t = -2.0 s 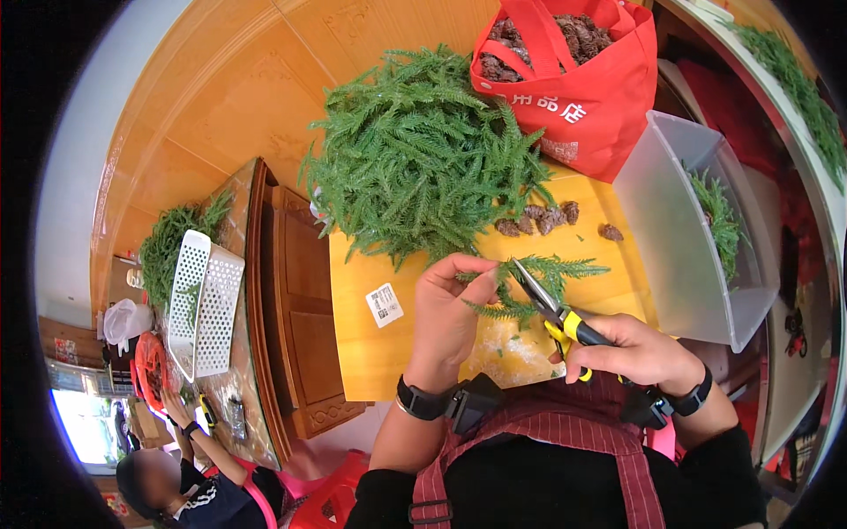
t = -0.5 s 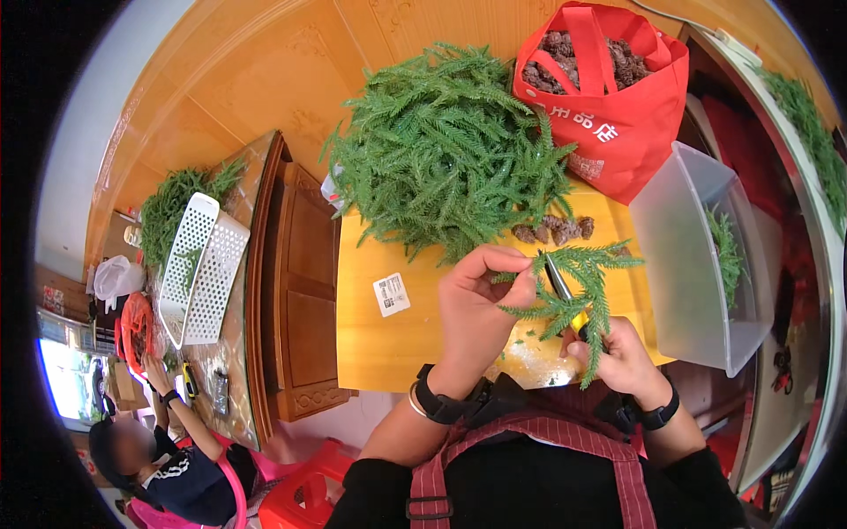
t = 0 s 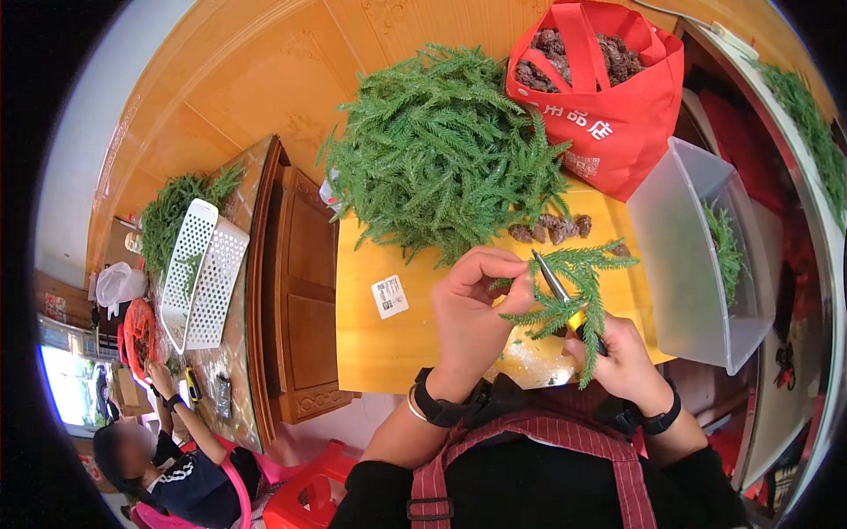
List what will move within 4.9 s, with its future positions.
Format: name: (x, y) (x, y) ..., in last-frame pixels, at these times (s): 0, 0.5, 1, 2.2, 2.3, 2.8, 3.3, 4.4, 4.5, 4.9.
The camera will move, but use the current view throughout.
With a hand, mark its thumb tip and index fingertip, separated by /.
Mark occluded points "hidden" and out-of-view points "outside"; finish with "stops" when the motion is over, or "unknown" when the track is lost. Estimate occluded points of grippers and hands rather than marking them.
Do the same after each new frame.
right hand: (567, 351)/(568, 333) (567, 342)/(570, 327) (563, 360)/(551, 353) (571, 362)/(564, 351) (571, 363)/(563, 350) (568, 369)/(556, 357) (570, 363)/(560, 360) (571, 361)/(569, 344) (574, 356)/(575, 337) (572, 350)/(580, 337)

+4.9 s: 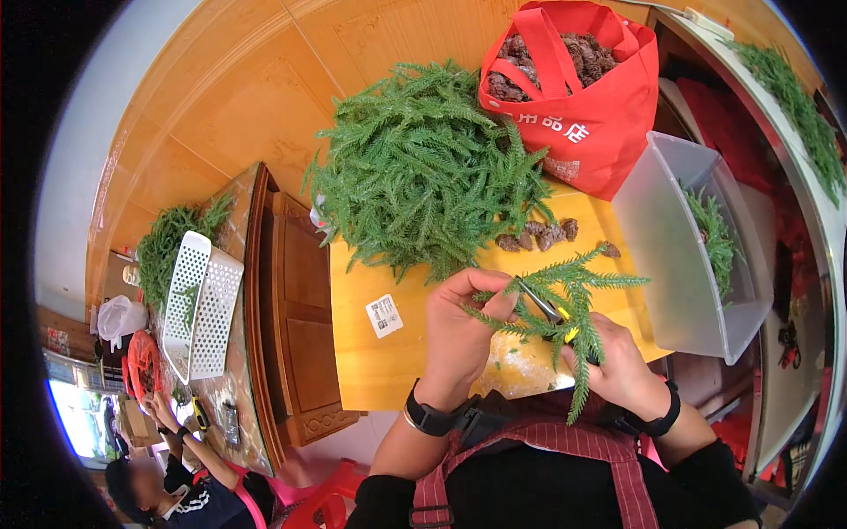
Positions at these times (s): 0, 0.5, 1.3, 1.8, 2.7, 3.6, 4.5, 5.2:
yellow and black pliers: (560, 320) (555, 326) (558, 390) (574, 333) (556, 318) (542, 321) (576, 289) (578, 279)
green pine sprig: (545, 304) (540, 288) (508, 306) (509, 291) (516, 306) (512, 312) (493, 308) (459, 301)
left hand: (510, 294)/(506, 287) (498, 296)/(501, 273) (494, 318)/(488, 301) (505, 309)/(497, 290) (521, 318)/(511, 309) (513, 322)/(507, 316) (484, 324)/(484, 307) (531, 333)/(531, 320)
right hand: (567, 355)/(573, 342) (565, 369)/(554, 364) (590, 415)/(578, 414) (584, 373)/(588, 365) (563, 358)/(579, 349) (549, 351)/(564, 348) (586, 315)/(600, 303) (575, 338)/(581, 324)

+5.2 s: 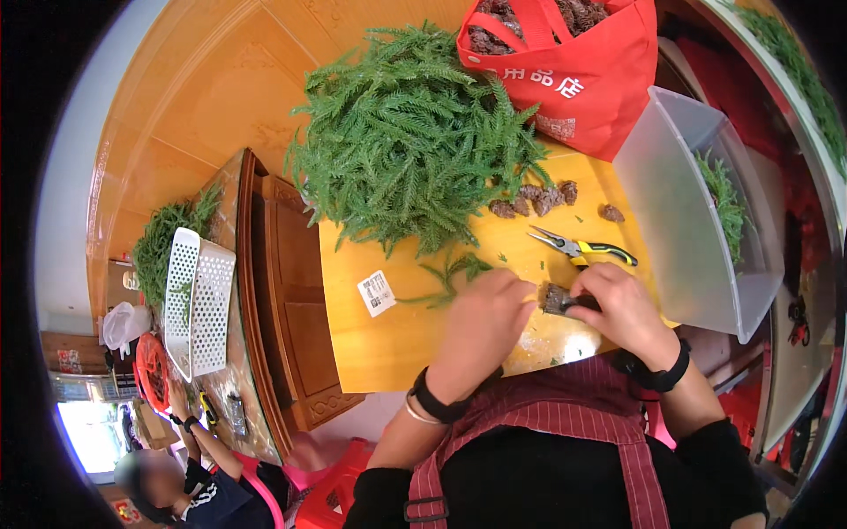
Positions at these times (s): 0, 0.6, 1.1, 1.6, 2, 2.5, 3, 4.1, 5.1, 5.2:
small brown pine cone: (502, 209) (502, 209) (502, 209) (502, 209) (517, 205) (519, 221) (521, 277) (536, 289) (528, 291) (528, 291)
thin piece of wire: hidden hidden (529, 299) (529, 263) (589, 216) (580, 234) (537, 276) (547, 276) hidden hidden
left hand: (530, 306)/(530, 292) (536, 304)/(535, 301) (511, 295)/(507, 293) (506, 257)/(506, 251) (507, 211)/(504, 194) (534, 235)/(520, 211) (538, 303)/(523, 246) (556, 314)/(539, 266) (504, 280)/(526, 273) (503, 279)/(527, 275)
right hand: (578, 310)/(584, 295) (578, 317)/(580, 293) (575, 316)/(577, 292) (559, 275)/(554, 266) (606, 243)/(594, 240) (602, 251)/(595, 239) (560, 291)/(556, 280) (564, 291)/(566, 283) (564, 283)/(566, 274) (563, 282)/(561, 271)

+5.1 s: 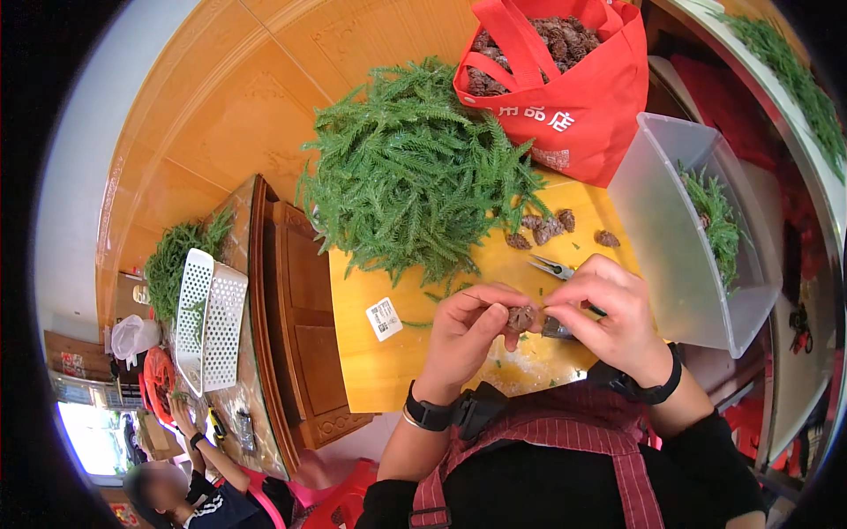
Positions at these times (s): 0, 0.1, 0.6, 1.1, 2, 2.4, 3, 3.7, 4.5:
small brown pine cone: (520, 317) (521, 318) (519, 305) (524, 321) (537, 341) (540, 344) (542, 344) (538, 327) (534, 324)
thin piece of wire: hidden hidden (496, 293) (505, 304) hidden hidden hidden (537, 297) (526, 287)
left hand: (497, 308)/(520, 301) (497, 307)/(520, 302) (513, 299)/(530, 286) (520, 316)/(542, 302) (530, 329)/(558, 320) (529, 330)/(523, 328) (532, 328)/(527, 330) (532, 325)/(530, 313) (523, 325)/(522, 307)
right hand: (556, 309)/(557, 301) (554, 309)/(552, 298) (555, 305)/(550, 297) (548, 317)/(553, 286) (545, 373)/(527, 319) (556, 329)/(541, 315) (551, 301)/(555, 294) (553, 294)/(554, 280) (558, 320)/(563, 318)

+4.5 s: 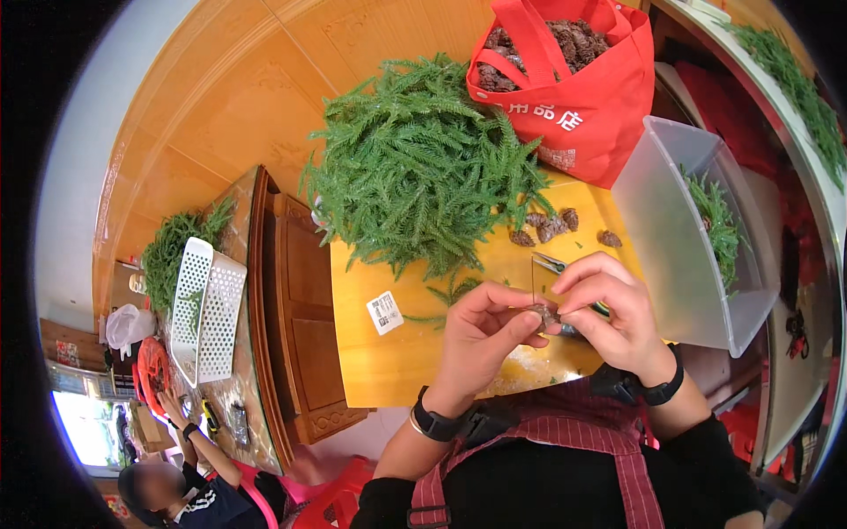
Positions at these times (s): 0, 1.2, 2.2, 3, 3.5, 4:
yellow and black pliers: (566, 271) (566, 271) (566, 271) (566, 271) (577, 276) (583, 276)
small brown pine cone: (541, 317) (550, 324) (547, 320) (541, 318) (518, 306) (491, 308)
thin piece of wire: (533, 280) (558, 305) hidden hidden (542, 286) (514, 284)
left hand: (530, 319)/(529, 301) (540, 331)/(539, 318) (543, 327)/(539, 313) (539, 324)/(542, 295) (528, 322)/(530, 281) (507, 317)/(505, 295)
right hand: (565, 314)/(570, 312) (559, 322)/(568, 310) (557, 322)/(563, 315) (555, 323)/(563, 304) (590, 305)/(596, 280) (602, 295)/(609, 284)

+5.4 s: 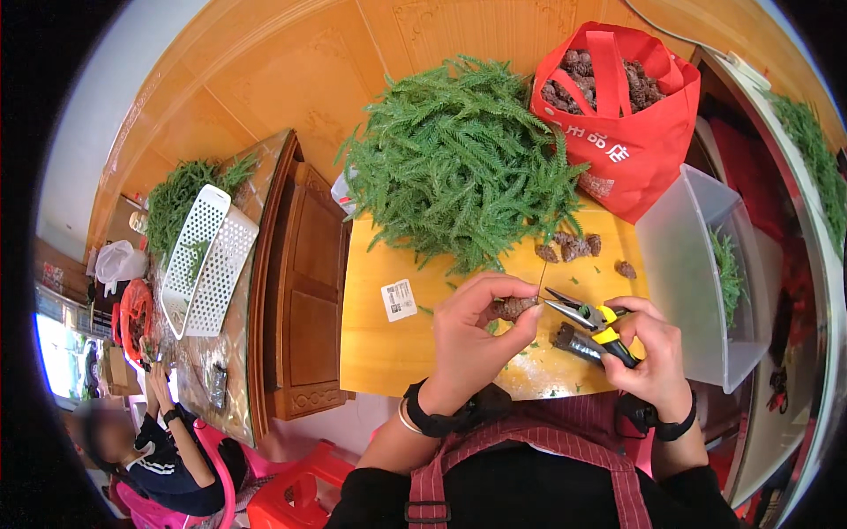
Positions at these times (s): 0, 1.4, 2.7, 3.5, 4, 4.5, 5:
yellow and black pliers: (598, 324) (599, 330) (605, 329) (596, 295) stops
green pine sprig: (443, 295) (443, 295) (443, 295) (443, 295) (443, 295) (491, 306) (514, 311)
small brown pine cone: (515, 308) (533, 301) (537, 289) (514, 289) (544, 334) (570, 319) (564, 330)
thin piece of wire: (543, 279) (550, 274) (556, 266) (528, 267) hidden hidden hidden
left hand: (532, 312)/(528, 287) (526, 296)/(538, 286) (539, 298)/(543, 273) (520, 303)/(508, 274) (539, 352)/(523, 322) (481, 307)/(470, 280) (488, 308)/(481, 287)
right hand: (612, 355)/(631, 343) (605, 356)/(622, 347) (608, 362)/(628, 353) (607, 323)/(619, 312) (546, 344)/(542, 323) (570, 325)/(569, 308) (562, 337)/(558, 315)

